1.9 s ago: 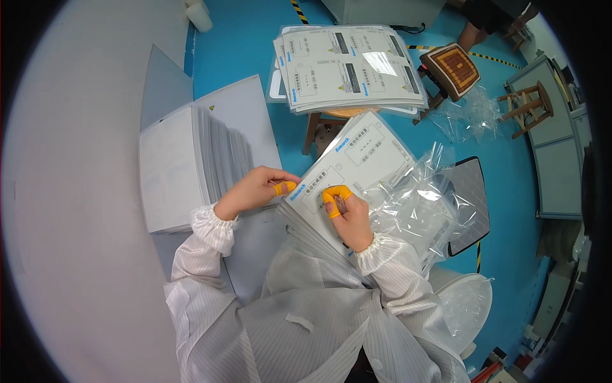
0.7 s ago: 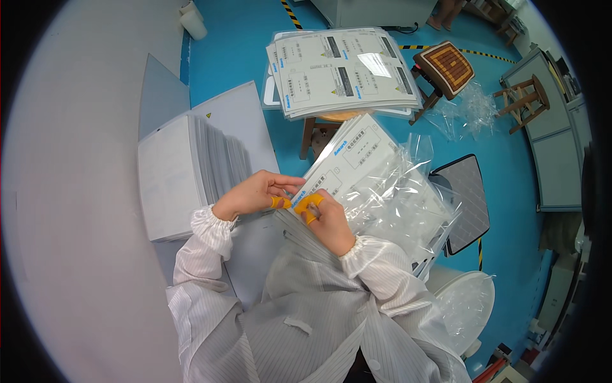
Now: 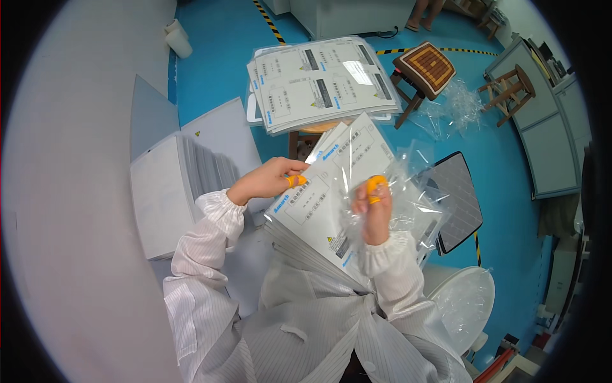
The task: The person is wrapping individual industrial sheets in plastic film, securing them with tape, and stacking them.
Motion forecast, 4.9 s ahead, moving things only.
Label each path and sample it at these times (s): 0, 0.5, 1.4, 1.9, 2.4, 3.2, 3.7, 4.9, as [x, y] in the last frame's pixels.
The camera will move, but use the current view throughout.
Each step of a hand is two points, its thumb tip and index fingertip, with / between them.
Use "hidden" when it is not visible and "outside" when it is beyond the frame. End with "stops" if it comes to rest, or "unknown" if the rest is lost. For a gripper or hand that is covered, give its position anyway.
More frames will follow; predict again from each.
printed label sheet: [352, 196] [324, 74] [314, 84] [313, 83] [315, 82] [323, 73] stops
bunch of clear plastic film: [402, 196] [485, 243] [465, 232] [459, 233] [459, 233] [457, 234] [453, 228] [388, 211]
left hand: [301, 182]/[310, 174] [244, 102]/[248, 93] [240, 116]/[235, 110] [247, 101]/[246, 101] [246, 92]/[248, 91] [264, 93]/[260, 84] [257, 98]/[247, 89] [280, 199]/[286, 197]
right hand: [377, 182]/[369, 190] [526, 266]/[523, 266] [529, 254]/[523, 252] [524, 254]/[520, 249] [520, 255]/[517, 248] [518, 258]/[517, 250] [516, 255]/[516, 246] [282, 228]/[293, 215]

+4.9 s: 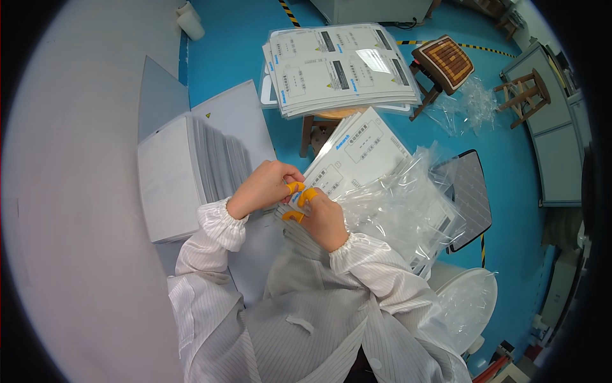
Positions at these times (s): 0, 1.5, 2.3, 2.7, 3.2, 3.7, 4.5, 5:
printed label sheet: [371, 191] [362, 182] [343, 61] stops
printed label sheet: hidden [368, 203] [368, 203] [368, 203] [367, 196] [368, 193] [368, 193] [362, 192]
bunch of clear plastic film: [402, 206] [464, 212] [487, 261] [476, 238] [402, 209] [400, 208] [407, 208] [418, 201]
left hand: [292, 186]/[298, 184] [300, 132]/[307, 125] [276, 82]/[265, 72] [291, 162]/[297, 158] [294, 191]/[302, 184] [297, 189]/[303, 183] [296, 186]/[305, 179] [284, 197]/[301, 177]
right hand: [292, 216]/[304, 203] [482, 194]/[472, 196] [535, 283]/[530, 281] [443, 245]/[452, 230] [294, 225]/[299, 210] [293, 220]/[303, 206] [311, 199]/[321, 189] [374, 175]/[366, 170]

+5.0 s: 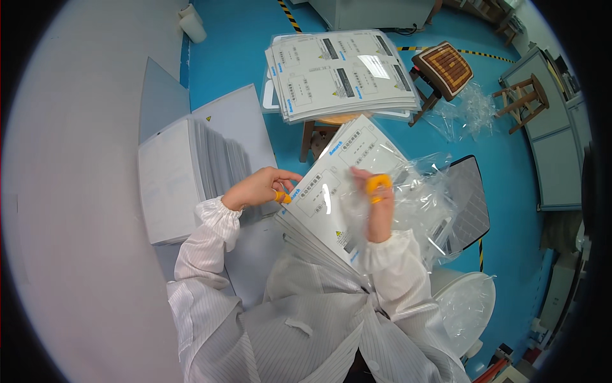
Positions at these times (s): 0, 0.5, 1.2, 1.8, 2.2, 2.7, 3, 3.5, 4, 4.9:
printed label sheet: [361, 197] [364, 194] [337, 65] [344, 74] [346, 76] [346, 76] [346, 76] [346, 76] [349, 75] [343, 69]
bunch of clear plastic film: [416, 206] [425, 203] [488, 258] [479, 255] [467, 252] [467, 298] [451, 318] hidden hidden hidden
left hand: [284, 202]/[301, 182] [316, 180]/[332, 166] [268, 85]/[273, 78] [275, 88]/[263, 85] [314, 120]/[316, 116] [300, 128]/[300, 123] [311, 124]/[310, 121] [290, 140]/[296, 133] [256, 181]/[262, 174] [261, 197]/[265, 190]
right hand: [374, 181]/[365, 176] [399, 182]/[390, 187] [529, 288]/[526, 288] [538, 275]/[531, 274] [526, 258]/[526, 248] [479, 313]/[486, 312] [424, 301]/[430, 296] [515, 238]/[514, 231] [423, 113]/[419, 113] [415, 91]/[411, 85]

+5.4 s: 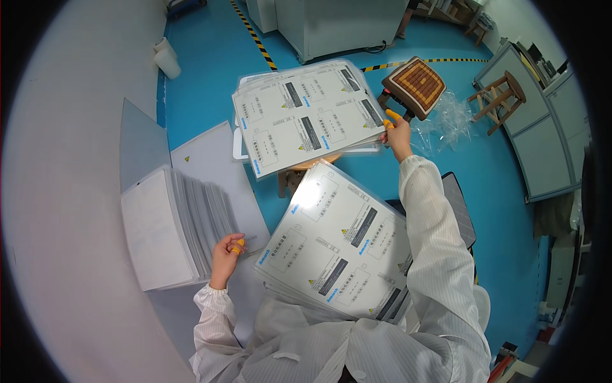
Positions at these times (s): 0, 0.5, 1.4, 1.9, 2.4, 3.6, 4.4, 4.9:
left hand: [240, 243]/[243, 236] [242, 176]/[245, 171] [250, 161]/[248, 155] [250, 156]/[247, 153] [247, 161]/[243, 158] [258, 268]/[268, 256] [264, 270]/[270, 248] [264, 273]/[271, 250]
right hand: [387, 122]/[387, 113] [389, 124]/[386, 120] [392, 125]/[389, 119] [383, 127]/[384, 118] [382, 134]/[381, 130] [276, 279]/[282, 265] [286, 270]/[285, 263] [281, 271]/[278, 263]

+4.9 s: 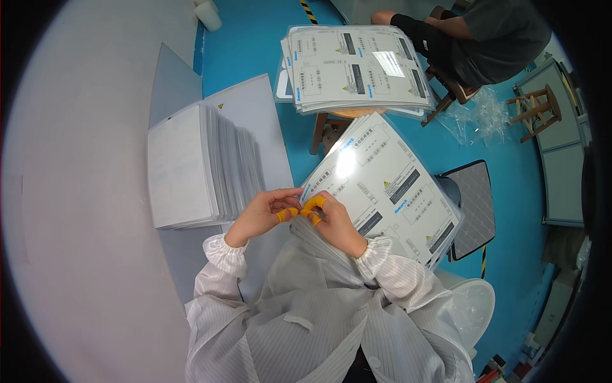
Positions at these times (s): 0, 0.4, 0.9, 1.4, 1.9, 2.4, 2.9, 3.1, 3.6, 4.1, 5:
printed label sheet: [378, 197] [369, 199] [378, 192] [368, 127] [357, 57] [361, 66] stops
printed label sheet: hidden hidden hidden [384, 211] [384, 211] [384, 211] [375, 200] stops
clear plastic film: hidden [359, 184] [371, 184] [478, 175] [507, 244] [486, 280] [423, 228] [403, 221] [408, 224] [395, 226] [397, 234]
left hand: [291, 215]/[303, 192] [288, 209]/[295, 192] [315, 175]/[324, 162] [287, 97]/[294, 95] [289, 64]/[294, 61] [293, 70]/[282, 62] [294, 196]/[308, 182] [282, 199]/[304, 178] [275, 213]/[301, 187] [297, 193]/[309, 186] [297, 195]/[307, 187]
right hand: [309, 217]/[308, 208] [378, 181]/[371, 180] [394, 176]/[388, 185] [520, 236]/[517, 242] [540, 297]/[534, 300] [545, 314]/[549, 301] [362, 221]/[356, 210] [322, 206]/[325, 201] [321, 200]/[325, 199] [288, 225]/[298, 209] [303, 211]/[312, 202]

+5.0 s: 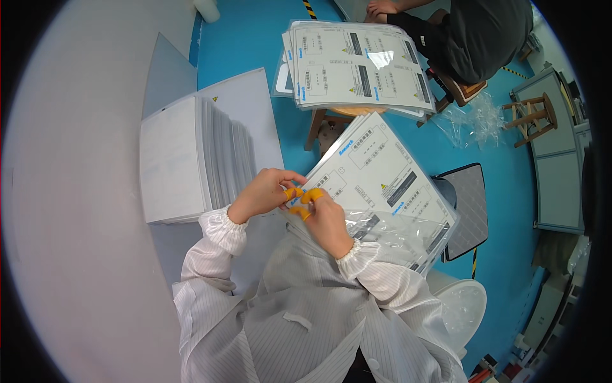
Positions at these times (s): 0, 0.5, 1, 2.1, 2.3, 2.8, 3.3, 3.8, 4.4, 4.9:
printed label sheet: [374, 199] [373, 199] [372, 187] [382, 190] [381, 196] [381, 196] [376, 200] [370, 205] [354, 191] [350, 170]
clear plastic film: [394, 234] [395, 235] [405, 191] [445, 217] [450, 215] [457, 218] [454, 225] [450, 227] [457, 226] [467, 248]
left hand: [295, 193]/[305, 185] [291, 195]/[303, 185] [282, 195]/[296, 181] [297, 169]/[309, 163] [294, 172]/[308, 166] [291, 172]/[305, 166] [288, 176]/[302, 170] [287, 181]/[299, 175] [269, 166]/[276, 160] [268, 159]/[274, 152]
right hand: [300, 208]/[309, 200] [302, 213]/[308, 208] [434, 175]/[428, 173] [494, 220]/[486, 222] [500, 232]/[493, 234] [508, 239]/[505, 232] [505, 243]/[506, 232] [501, 245]/[502, 235] [504, 258]/[503, 251] [503, 282]/[504, 277]

